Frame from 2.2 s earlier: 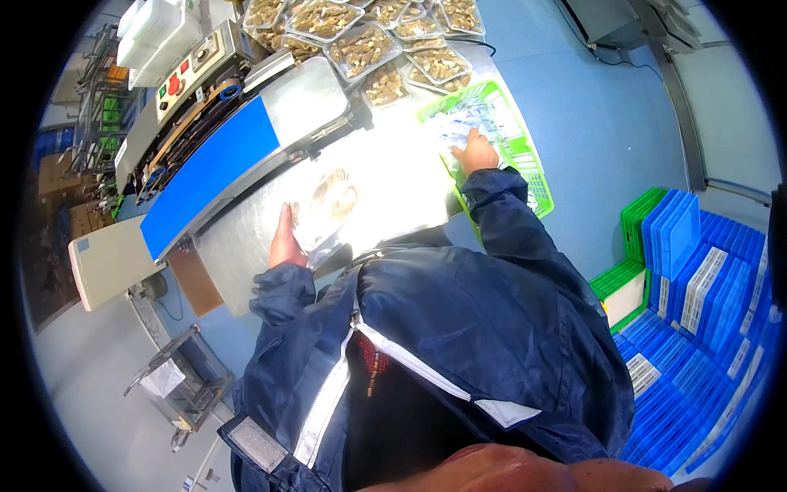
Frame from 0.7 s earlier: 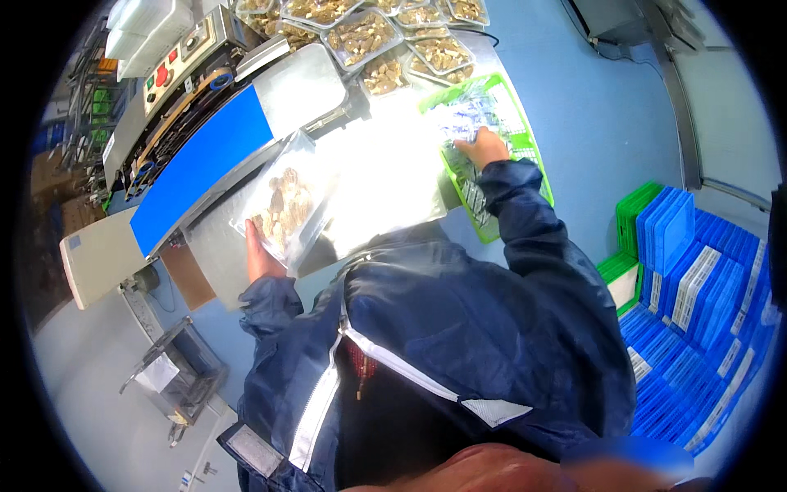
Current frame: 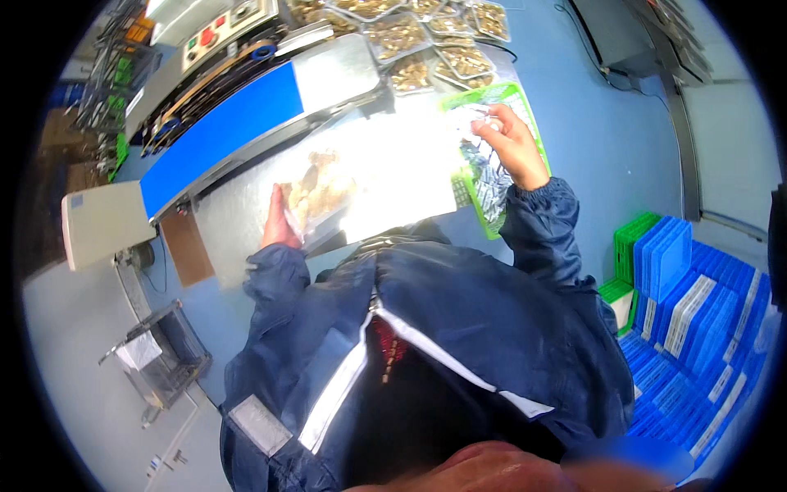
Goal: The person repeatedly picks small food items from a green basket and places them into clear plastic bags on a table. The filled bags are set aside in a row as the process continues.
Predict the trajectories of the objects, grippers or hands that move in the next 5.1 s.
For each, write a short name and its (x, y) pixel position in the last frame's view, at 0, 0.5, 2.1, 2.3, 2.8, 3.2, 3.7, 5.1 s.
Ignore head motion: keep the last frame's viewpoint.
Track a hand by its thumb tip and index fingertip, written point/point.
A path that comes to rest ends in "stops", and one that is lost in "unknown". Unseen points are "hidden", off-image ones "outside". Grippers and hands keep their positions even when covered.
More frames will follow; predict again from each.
bagged tray of dried food: (320, 191) (313, 212) (232, 238) stops
clear tray of dried food: (366, 5) (366, 5) (366, 5) (366, 5) (366, 5) outside (314, 108) (340, 217)
clear plastic bag: hidden hidden (337, 167) (323, 152) (292, 168) (281, 200) (288, 201) (345, 223)
small white sachet: (473, 117) (314, 161) hidden hidden hidden hidden hidden hidden
left hand: (276, 188)/(299, 181) (262, 213)/(292, 193) (291, 206)/(293, 194) (331, 186)/(333, 174) (304, 202)/(300, 194) (273, 241)/(269, 237) (285, 229)/(281, 229) (306, 221)/(282, 197)
right hand: (476, 128)/(473, 118) (325, 176)/(332, 149) (357, 145)/(375, 143) (322, 167)/(343, 171) (339, 184)/(336, 182) (390, 4)/(388, 14) (367, 88)/(370, 94) (375, 217)/(379, 220)

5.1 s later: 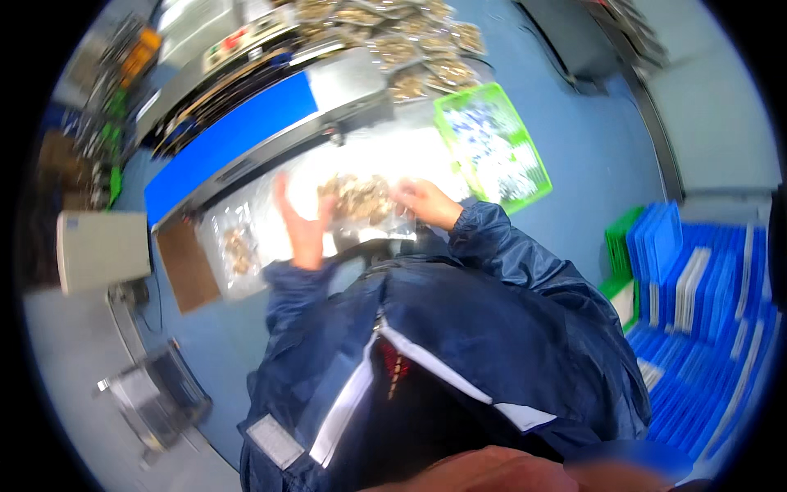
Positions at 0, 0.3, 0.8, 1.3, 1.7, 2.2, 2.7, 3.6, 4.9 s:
clear tray of dried food: (359, 199) (384, 236) (377, 208) (368, 192) (366, 198) (341, 214) (333, 214) (267, 245) (254, 244)
clear plastic bag: (364, 207) (389, 233) (384, 206) (373, 188) (371, 193) (347, 208) (339, 208) (264, 238) (251, 236)
clear plastic bag: hidden hidden hidden hidden hidden hidden hidden (410, 170) (375, 146)
left hand: (328, 199)/(304, 178) (340, 212)/(360, 219) (336, 186)/(346, 194) (332, 181)/(344, 187) (329, 187)/(344, 192) (304, 208)/(318, 207) (288, 215)/(309, 208) (263, 260)/(266, 259) (372, 161)/(363, 160)
right hand: (393, 197)/(396, 203) (426, 226)/(429, 231) (496, 151)/(500, 148) (477, 144)/(482, 140) (470, 150)/(476, 146) (460, 140)/(468, 137) (404, 139)/(401, 138) (422, 146)/(419, 130) (388, 149)/(397, 147)

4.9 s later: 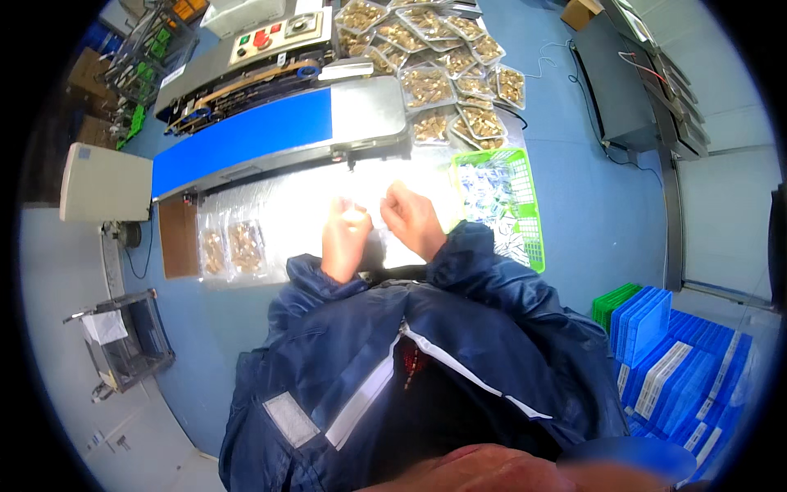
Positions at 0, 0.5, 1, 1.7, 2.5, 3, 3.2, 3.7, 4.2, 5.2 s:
clear tray of dried food: (462, 27) (487, 29) (479, 2) (372, 249) (368, 253) (378, 219) (426, 233) (389, 231) (385, 227) (356, 239)
clear plastic bag: (373, 197) (323, 214) (331, 210) (335, 233) (371, 235) (382, 220) (412, 233) (383, 233) (382, 228) (359, 235)
small white sachet: hidden hidden hidden hidden hidden hidden hidden hidden (502, 215) (494, 174)
left hand: (367, 211)/(359, 206) (296, 253)/(295, 245) (310, 244)/(306, 244) (332, 233)/(325, 218) (364, 239)/(360, 232) (416, 234)/(414, 229) (403, 222)/(395, 200) (346, 214)/(354, 214) (344, 213)/(351, 214) (318, 232)/(329, 226)
right hand: (384, 206)/(394, 206) (470, 48)/(464, 59) (477, 32)/(480, 35) (422, 232)/(420, 234) (397, 232)/(402, 226) (408, 219)/(397, 217) (421, 225)/(413, 223) (482, 227)/(487, 223) (497, 217)/(499, 213) (486, 179)/(487, 175)

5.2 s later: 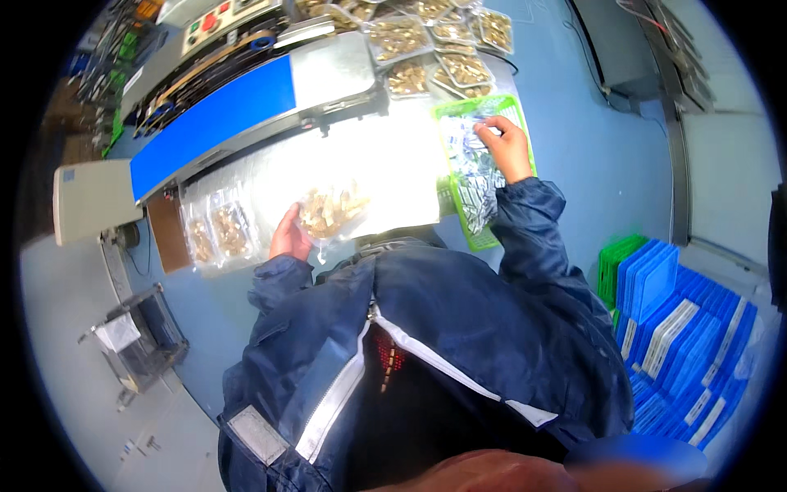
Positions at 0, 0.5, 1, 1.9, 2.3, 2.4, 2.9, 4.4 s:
clear tray of dried food: (332, 209) (321, 229) (293, 223) (268, 221) stops
clear tray of dried food: outside outside outside outside outside outside outside (369, 209)
clear plastic bag: (338, 203) (324, 220) (292, 215) (266, 213) stops
clear plastic bag: hidden hidden (381, 169) (367, 197) (317, 149) (315, 148) (325, 184) (364, 198)
small white sachet: (481, 124) (321, 182) hidden hidden hidden hidden hidden hidden
left hand: (294, 205)/(308, 196) (278, 235)/(297, 215) (281, 243)/(286, 232) (356, 176)/(356, 183) (339, 175)/(337, 172) (331, 181)/(329, 175) (313, 226)/(305, 215) (347, 209)/(347, 199)
right hand: (472, 130)/(473, 126) (329, 191)/(320, 166) (394, 148)/(391, 126) (364, 192)/(378, 194) (342, 169)/(342, 164) (342, 174)/(341, 167) (461, 5)/(455, 9) (397, 194)/(402, 185)

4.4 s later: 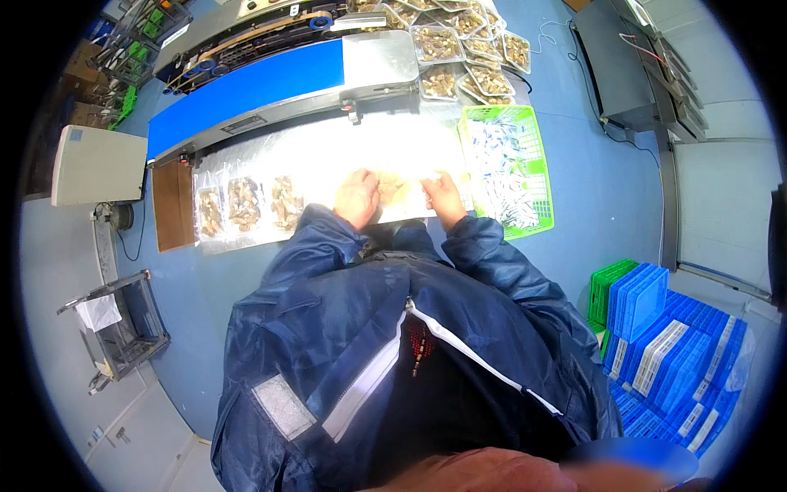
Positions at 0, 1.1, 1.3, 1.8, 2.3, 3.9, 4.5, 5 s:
clear tray of dried food: (398, 192) (423, 144) (433, 149) (438, 180) (365, 181) (363, 212) (335, 214) (336, 182)
clear plastic bag: (391, 184) (432, 154) (441, 144) (452, 172) (377, 179) (366, 205) (339, 207) (335, 175)
small white sachet: hidden hidden hidden hidden (484, 183) (401, 155) hidden hidden
left hand: (373, 193)/(374, 184) (407, 149)/(386, 121) (385, 152)/(378, 145) (376, 179)/(380, 176) (334, 171)/(336, 166) (324, 210)/(341, 197) (326, 231)/(331, 222) (335, 246)/(329, 247)
right hand: (423, 183)/(426, 177) (440, 161)/(438, 161) (458, 170)/(456, 178) (457, 195)/(449, 192) (481, 194)/(487, 190) (409, 158)/(416, 154) (420, 121)/(420, 114) (432, 121)/(437, 123)

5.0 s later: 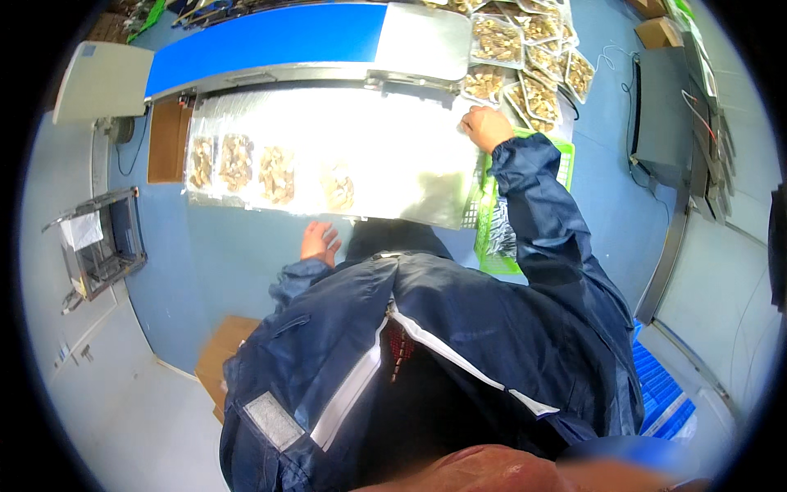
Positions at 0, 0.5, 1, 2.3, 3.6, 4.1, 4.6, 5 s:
clear tray of dried food: (579, 74) (579, 74) (579, 74) (554, 82) (415, 195) (423, 186) (435, 173) (444, 159)
clear plastic bag: (443, 154) (426, 164) (391, 141) (367, 156) (400, 181) (421, 181) (432, 174) (442, 163)
left hand: (325, 223)/(320, 220) (408, 140)/(414, 142) (365, 170)/(370, 162) (358, 174)/(355, 172) (378, 181)/(380, 175) (394, 180)/(398, 171) (410, 177)/(416, 169) (441, 210)/(456, 203)
right hand: (466, 123)/(471, 126) (457, 164)/(461, 169) (579, 104)/(572, 102) (559, 121)/(556, 113) (455, 206)/(452, 199) (454, 199)/(450, 201) (448, 192)/(454, 189) (441, 191)/(437, 189)

